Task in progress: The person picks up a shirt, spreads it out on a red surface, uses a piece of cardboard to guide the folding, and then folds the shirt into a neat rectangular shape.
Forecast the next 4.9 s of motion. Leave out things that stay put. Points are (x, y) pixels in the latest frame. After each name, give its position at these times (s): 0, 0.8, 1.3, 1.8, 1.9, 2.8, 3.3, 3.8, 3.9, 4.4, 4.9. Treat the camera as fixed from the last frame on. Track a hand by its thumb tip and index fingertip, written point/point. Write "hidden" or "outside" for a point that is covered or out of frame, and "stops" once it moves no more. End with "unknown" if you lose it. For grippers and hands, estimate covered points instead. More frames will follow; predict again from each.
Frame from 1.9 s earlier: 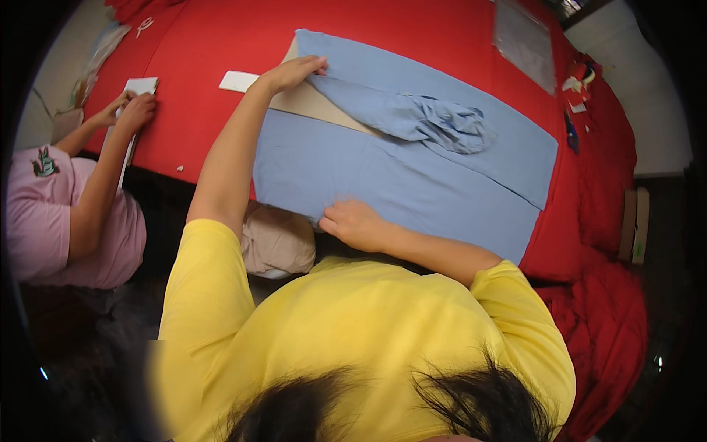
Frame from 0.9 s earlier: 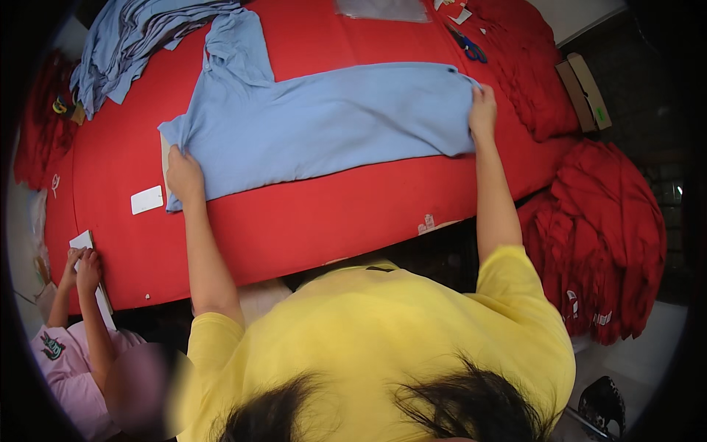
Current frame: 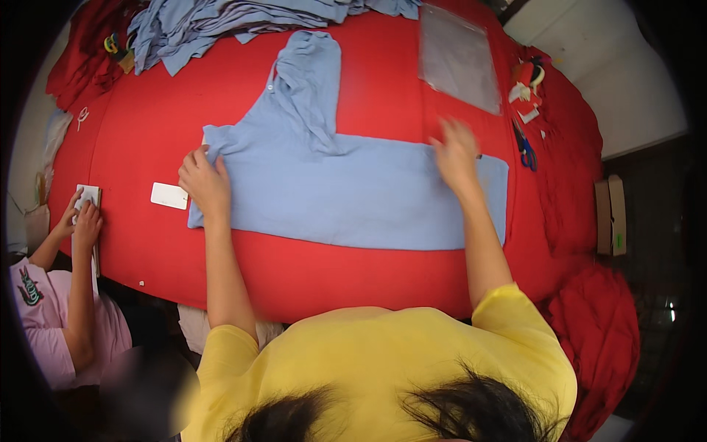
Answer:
light blue shirt: (342, 186) (338, 192) (357, 197) (367, 191) (370, 186) (384, 186) (376, 188) (328, 185) (330, 185) (322, 180) (346, 206)
cardboard folding insert: hidden (202, 160) (202, 160) (202, 160) (202, 160) (202, 160) (202, 160) (202, 160) (202, 160) (202, 160) (241, 194)
white hang tag: (169, 196) (169, 196) (169, 196) (169, 196) (169, 196) (169, 196) (169, 196) (169, 196) (169, 196) (169, 196) (208, 207)
left hand: (219, 157)/(209, 151) (250, 166)/(251, 159) (224, 162)/(231, 150) (362, 208)/(366, 177) (368, 202)/(372, 173) (386, 197)/(382, 160) (404, 206)/(395, 172) (366, 183)/(352, 146) (361, 188)/(358, 147) (367, 195)/(360, 169) (271, 177)/(298, 175)
right hand: (432, 142)/(442, 121) (412, 198)/(406, 188) (395, 194)/(391, 187) (484, 207)/(502, 203) (484, 207)/(501, 202) (496, 173)/(508, 174) (498, 203)/(505, 198) (416, 194)/(414, 186) (439, 178)/(437, 169) (423, 184)/(428, 177) (372, 175)/(369, 141)

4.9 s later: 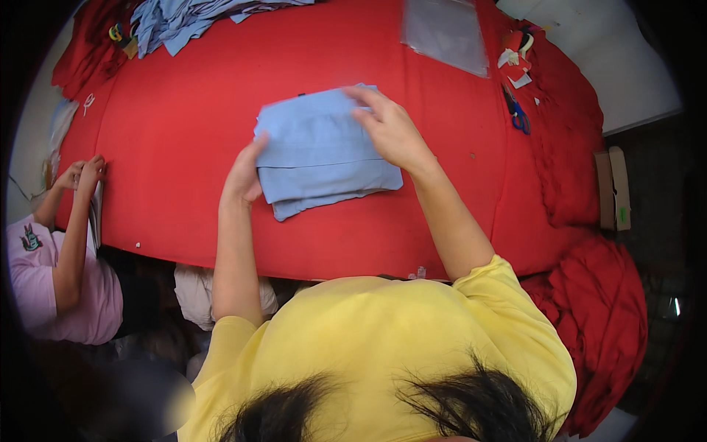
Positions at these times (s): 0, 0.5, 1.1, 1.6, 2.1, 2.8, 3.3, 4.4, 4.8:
light blue shirt: (326, 151) (316, 147) (334, 117) (340, 109) (344, 115) (333, 167) (334, 169) stops
cardboard folding insert: (232, 150) (268, 181) hidden hidden hidden (329, 104) (332, 103) (339, 111) (344, 106)
white hang tag: (203, 165) (243, 175) (302, 202) (364, 192) (364, 192) (357, 170) (358, 173) (357, 179) (357, 179)
left hand: (256, 125)/(284, 129) (286, 164)/(268, 162) (283, 155)/(272, 158) (305, 156)/(292, 161) (303, 155)/(289, 136) (291, 104)/(290, 92) (286, 121)/(292, 100) (301, 103)/(298, 104) (316, 103)/(308, 98)
right hand: (346, 117)/(345, 90) (333, 120)/(344, 93) (321, 182)/(306, 152) (388, 147)/(398, 144) (391, 150)/(402, 145) (382, 107)/(382, 99) (383, 116)/(376, 101) (365, 129)/(368, 126) (399, 120)/(400, 126)

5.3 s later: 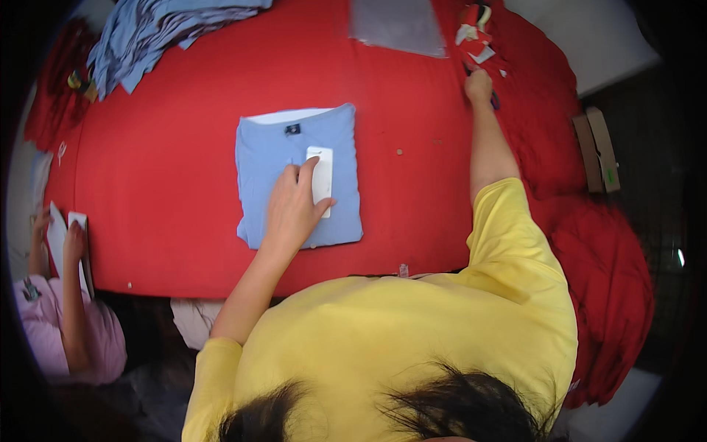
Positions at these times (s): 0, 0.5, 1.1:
white hang tag: (320, 180) (271, 142) (272, 148)
small dark thread snips: (470, 72) (447, 69) (319, 134)
left hand: (326, 197)/(313, 159) (253, 140)/(251, 129) (316, 154)/(309, 147)
right hand: (470, 75)/(469, 69) (443, 71)/(443, 69) (325, 137)/(326, 124)

